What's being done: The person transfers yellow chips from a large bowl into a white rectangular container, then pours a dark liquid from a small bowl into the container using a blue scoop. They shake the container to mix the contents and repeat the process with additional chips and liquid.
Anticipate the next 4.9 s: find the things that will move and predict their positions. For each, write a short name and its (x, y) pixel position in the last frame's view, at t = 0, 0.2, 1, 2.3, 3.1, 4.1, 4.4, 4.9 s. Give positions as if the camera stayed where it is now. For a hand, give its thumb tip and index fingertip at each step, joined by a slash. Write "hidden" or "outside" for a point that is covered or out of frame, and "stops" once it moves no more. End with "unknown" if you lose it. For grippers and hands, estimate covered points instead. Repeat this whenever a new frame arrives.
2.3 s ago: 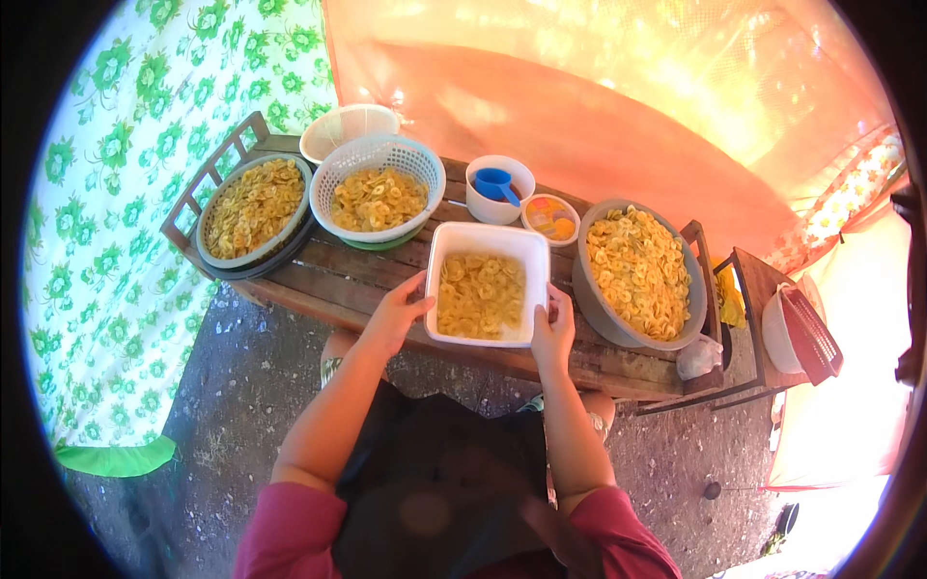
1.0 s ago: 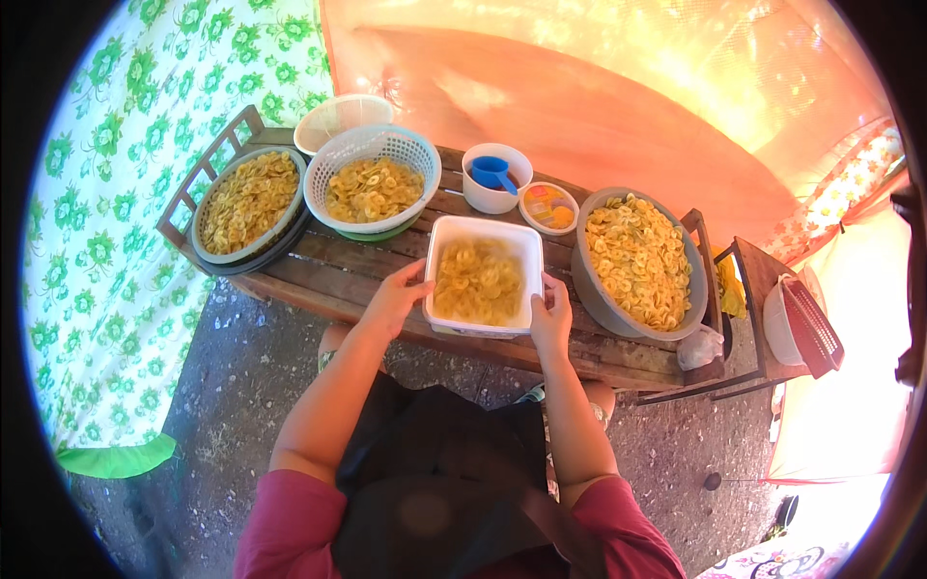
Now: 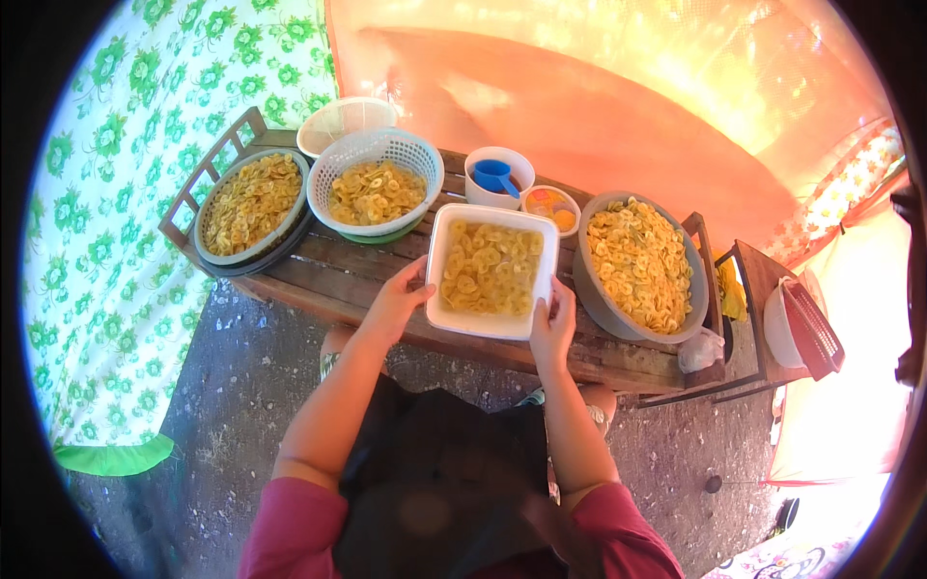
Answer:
white rectangular plastic container: (491, 271) (494, 270) (490, 266) (476, 271) (478, 267) (475, 267) (473, 258) (466, 259)
left hand: (436, 289)/(432, 260) (436, 289)/(434, 260) (428, 283)/(427, 254) (415, 288)/(412, 259) (415, 288)/(413, 257) (416, 285)/(413, 254) (410, 277)/(408, 246) (406, 273)/(405, 242)
right hand: (541, 301)/(549, 279) (544, 299)/(555, 277) (540, 294)/(551, 273) (528, 299)/(537, 277) (533, 296)/(542, 273) (529, 294)/(539, 271) (526, 289)/(538, 264) (521, 288)/(531, 266)

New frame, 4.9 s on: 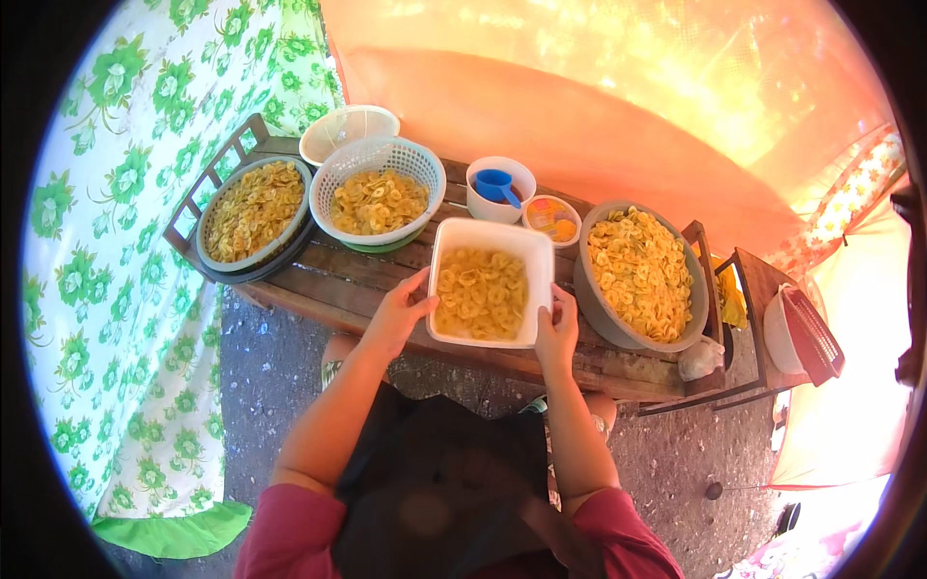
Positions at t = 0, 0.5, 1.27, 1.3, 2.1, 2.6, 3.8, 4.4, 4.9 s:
white rectangular plastic container: (491, 282) (495, 286) (491, 285) (495, 278) (498, 279) (498, 281) (467, 154) (420, 118) (443, 136)
left hand: (436, 297)/(431, 266) (442, 296)/(440, 266) (442, 296)/(439, 266) (442, 294)/(439, 265) (446, 292)/(444, 264) (448, 291)/(446, 264) (372, 241)/(362, 247) (366, 238)/(356, 235) (368, 236)/(357, 232)
right hand: (541, 308)/(551, 287) (546, 308)/(555, 286) (544, 303)/(550, 282) (546, 301)/(554, 279) (549, 300)/(557, 279) (550, 301)/(558, 280) (453, 120)/(444, 107) (369, 144)/(369, 140) (395, 161)/(391, 154)

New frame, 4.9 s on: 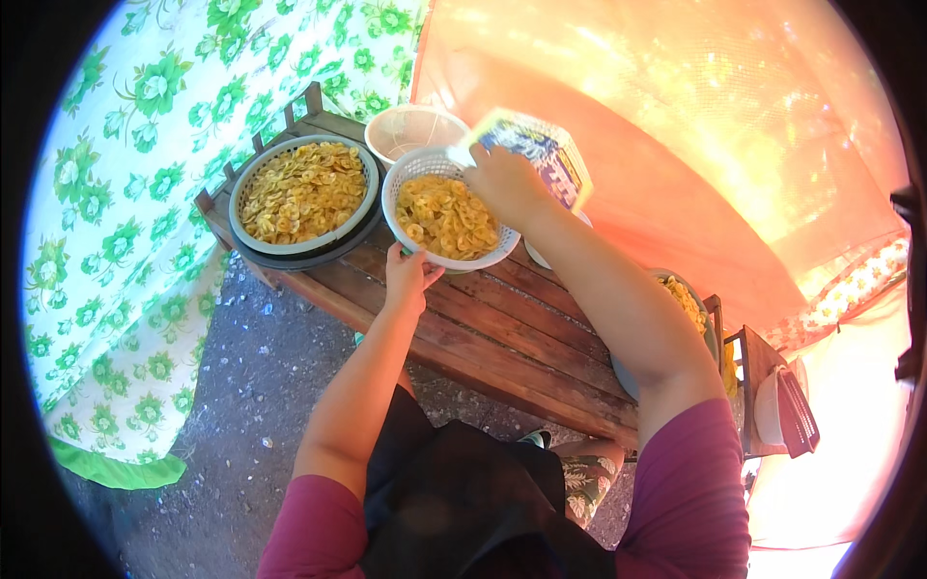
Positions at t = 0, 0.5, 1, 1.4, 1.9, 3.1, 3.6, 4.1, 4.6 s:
white rectangular plastic container: (527, 165) (528, 171) (526, 162) (545, 183) (574, 288) (579, 315) stops
handful of yellow chips: hidden hidden hidden hidden hidden hidden (690, 344) (711, 337) (733, 327)
left hand: (425, 248)/(410, 239) (420, 244)/(408, 235) (414, 241)/(407, 232) (411, 240)/(403, 231) (435, 274)/(425, 267) (673, 327)/(655, 304) (666, 354)/(659, 312) (691, 348)/(685, 317) (718, 338)/(709, 310)
right hand: (484, 181)/(480, 171) (488, 182)/(481, 169) (492, 185)/(490, 177) (517, 178)/(511, 164) (620, 310)/(627, 282) (675, 339)/(683, 332) (649, 362)/(679, 337) (672, 347)/(687, 329) (692, 336)/(710, 315)

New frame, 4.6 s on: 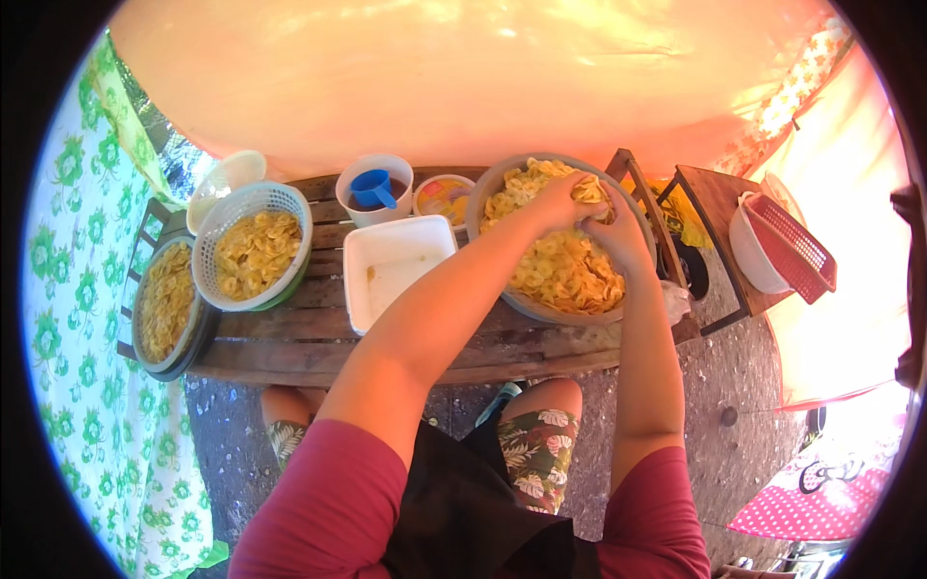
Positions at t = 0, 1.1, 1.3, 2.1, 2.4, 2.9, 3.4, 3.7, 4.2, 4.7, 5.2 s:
handful of yellow chips: (589, 193) (395, 296) (395, 296) (395, 296) (395, 296) (395, 296) hidden hidden hidden hidden hidden
handful of yellow chips: hidden hidden hidden (570, 230) (587, 211) (489, 186) (404, 285) stops
left hand: (609, 208)/(590, 177) (458, 236)/(444, 211) (524, 263)/(510, 224) (562, 261)/(567, 206) (580, 242)/(586, 193) (491, 222)/(485, 158) (403, 259)/(402, 227) (354, 244)/(352, 221) (222, 280)/(206, 279) (229, 284)/(197, 279) (364, 200)/(364, 210)
right hand: (577, 220)/(596, 181) (516, 266)/(519, 238) (547, 262)/(555, 237) (558, 241)/(575, 210) (579, 223)/(594, 196) (482, 204)/(494, 165) (426, 252)/(423, 227) (426, 262)/(423, 242) (552, 207)/(557, 192) (395, 193)/(404, 181) (409, 184)/(406, 175)

